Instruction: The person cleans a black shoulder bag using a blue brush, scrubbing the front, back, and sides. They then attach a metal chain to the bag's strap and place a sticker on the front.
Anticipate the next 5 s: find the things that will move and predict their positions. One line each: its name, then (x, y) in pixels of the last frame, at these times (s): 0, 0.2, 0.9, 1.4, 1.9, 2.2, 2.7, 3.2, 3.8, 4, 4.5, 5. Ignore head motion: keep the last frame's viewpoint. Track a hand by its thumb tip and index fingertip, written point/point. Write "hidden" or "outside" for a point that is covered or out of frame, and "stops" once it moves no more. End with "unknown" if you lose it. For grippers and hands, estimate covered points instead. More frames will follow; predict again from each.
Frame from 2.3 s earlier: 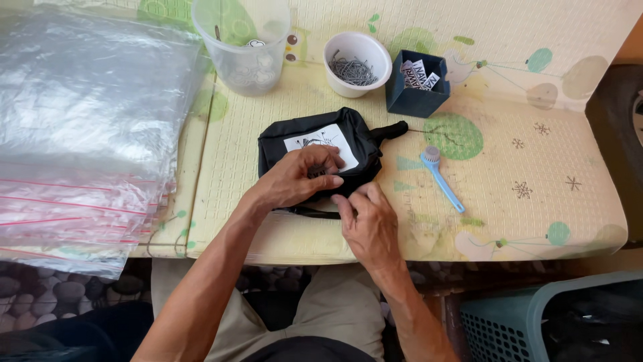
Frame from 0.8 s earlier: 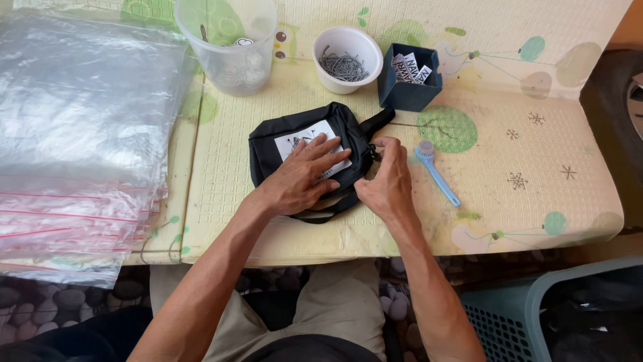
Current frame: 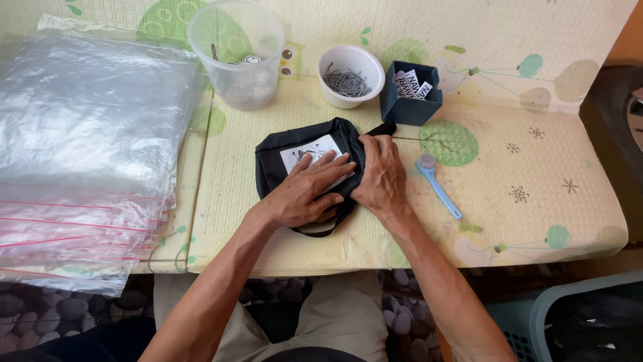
left hand: (343, 199)/(355, 165) (348, 205)/(358, 171) (345, 187)/(349, 187) (342, 192)/(351, 175) (348, 190)/(363, 162) (357, 190)/(361, 166) (356, 185)/(360, 167) (350, 180)/(360, 163) (348, 181)/(360, 163) (349, 183)/(360, 164) (356, 213)/(364, 170) (344, 201)/(342, 200)
right hand: (358, 175)/(360, 139) (354, 169)/(367, 140) (346, 169)/(374, 141) (360, 194)/(380, 162) (375, 186)/(380, 166) (375, 188)/(382, 177) (374, 190)/(376, 181) (332, 210)/(343, 217) (327, 216)/(334, 220) (349, 210)/(355, 213) (374, 196)/(382, 191) (378, 180)/(392, 182)

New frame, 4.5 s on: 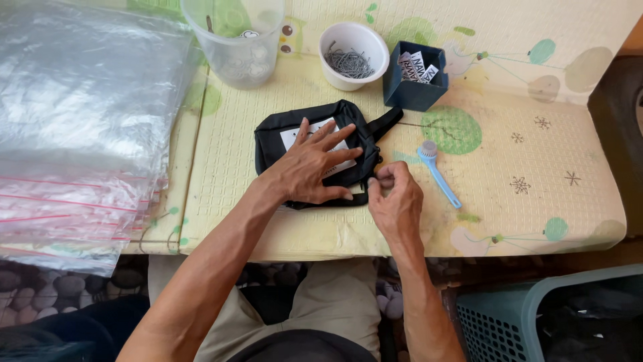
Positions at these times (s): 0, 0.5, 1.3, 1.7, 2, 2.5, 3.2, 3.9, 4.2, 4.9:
left hand: (353, 198)/(363, 154) (341, 185)/(339, 185) (339, 188)/(333, 183) (340, 176)/(332, 173) (339, 182)/(330, 179) (343, 182)/(345, 180) (342, 186)/(354, 185) (349, 188)/(347, 188) (351, 189)/(348, 188) (325, 187)/(299, 138)
right hand: (373, 182)/(380, 177) (377, 166)/(391, 167) (375, 166)/(385, 153) (348, 178)/(365, 186) (350, 178)/(364, 187) (371, 176)/(376, 182) (378, 166)/(383, 170) (382, 166)/(385, 172) (384, 164)/(384, 170) (345, 164)/(361, 141)

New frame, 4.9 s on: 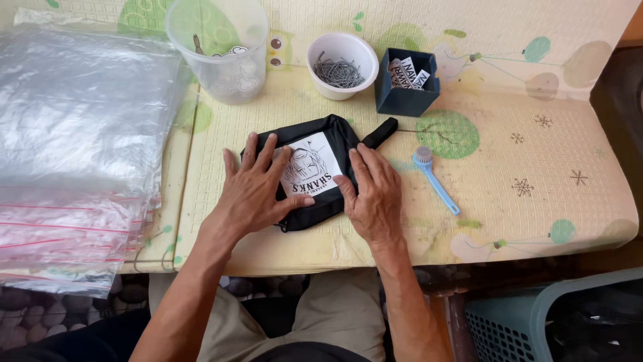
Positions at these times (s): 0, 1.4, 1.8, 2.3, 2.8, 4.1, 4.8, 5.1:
short metal ball chain: hidden hidden hidden hidden hidden (289, 107) (291, 124) (294, 129)
left hand: (316, 200)/(289, 151) (295, 178)/(290, 137) (290, 167)/(283, 139) (288, 164)/(280, 138) (286, 165)/(280, 139) (278, 99)/(274, 94) (285, 107)/(276, 104) (287, 110)/(278, 107)
right hand: (335, 176)/(351, 152) (327, 165)/(345, 143) (353, 68)/(352, 67) (339, 68)/(350, 55) (338, 63)/(353, 57) (304, 102)/(303, 111) (295, 105)/(289, 111) (296, 112)/(296, 121)

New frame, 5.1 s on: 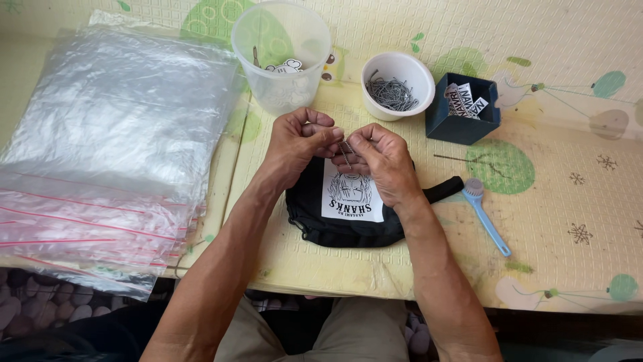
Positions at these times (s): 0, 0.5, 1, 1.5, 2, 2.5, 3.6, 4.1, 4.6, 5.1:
short metal ball chain: (346, 151) (349, 154) (349, 153) (346, 151) (344, 148) (343, 145) (345, 135) (348, 141) (343, 138) (343, 138)
right hand: (352, 135)/(350, 143) (346, 140)/(348, 143) (349, 142)/(347, 144) (348, 146)/(343, 148) (347, 151)/(346, 147) (346, 150)/(347, 144) (349, 135)/(346, 139) (339, 142)/(345, 134) (345, 137)/(341, 137) (345, 138)/(346, 139)

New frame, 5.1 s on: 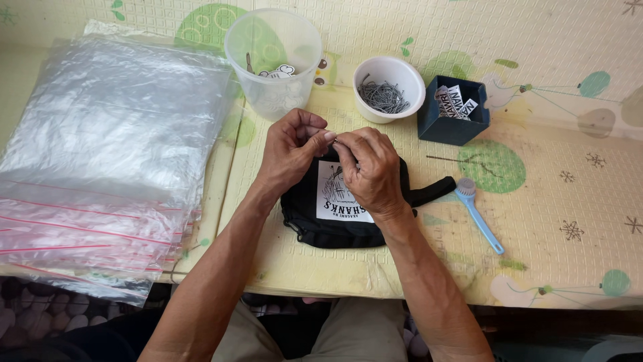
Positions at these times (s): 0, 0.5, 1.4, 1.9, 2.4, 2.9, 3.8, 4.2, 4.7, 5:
black pouch bag with white printed patch: (344, 196) (344, 196) (346, 197) (349, 198) (349, 199) (352, 198) (360, 208) (353, 204) stops
short metal ball chain: (335, 141) (336, 139) (386, 152) hidden hidden hidden hidden hidden (405, 255) (405, 255)
white skull-and-crossbones paper tag: hidden hidden hidden hidden hidden hidden (354, 181) (352, 192) (338, 193) (338, 193)
left hand: (333, 133)/(325, 126) (332, 131)/(322, 119) (324, 156)/(318, 143) (320, 161)/(316, 145) (280, 74)/(275, 66) (271, 71)/(272, 76) (365, 203)/(355, 178) (362, 206)/(361, 185) (395, 239)/(401, 231) (396, 236)/(398, 229)
right hand: (336, 141)/(337, 142) (340, 137)/(337, 141) (371, 141)/(370, 147) (367, 168)/(367, 172) (376, 166)/(372, 170) (379, 163)/(378, 170) (392, 158)/(390, 164) (448, 207)/(441, 210) (408, 258)/(405, 260) (409, 263)/(405, 268)

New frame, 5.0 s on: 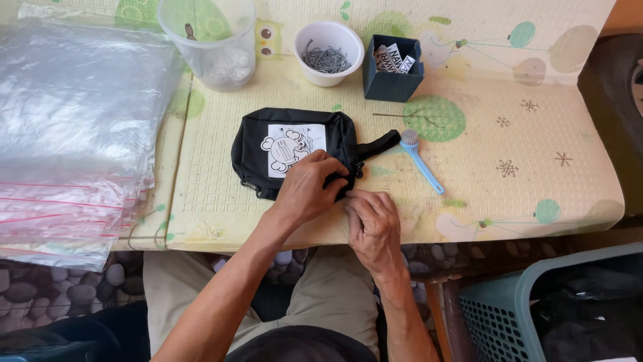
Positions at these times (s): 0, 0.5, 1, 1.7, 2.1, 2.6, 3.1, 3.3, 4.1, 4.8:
short metal ball chain: (343, 193) (344, 195) (346, 196) (350, 176) hidden hidden hidden (348, 178) (349, 178) hidden
left hand: (341, 183)/(342, 177) (343, 181)/(343, 181) (344, 174)/(341, 178) (340, 178)/(339, 176) (341, 177)/(341, 174) (342, 177)/(340, 175) (348, 174)/(339, 175) (347, 171)/(340, 178) (348, 171)/(341, 176) (339, 177)/(348, 181)
right hand: (349, 202)/(346, 206) (350, 201)/(347, 205) (352, 197)/(348, 202) (356, 177)/(356, 180) (350, 180)/(353, 187) stops

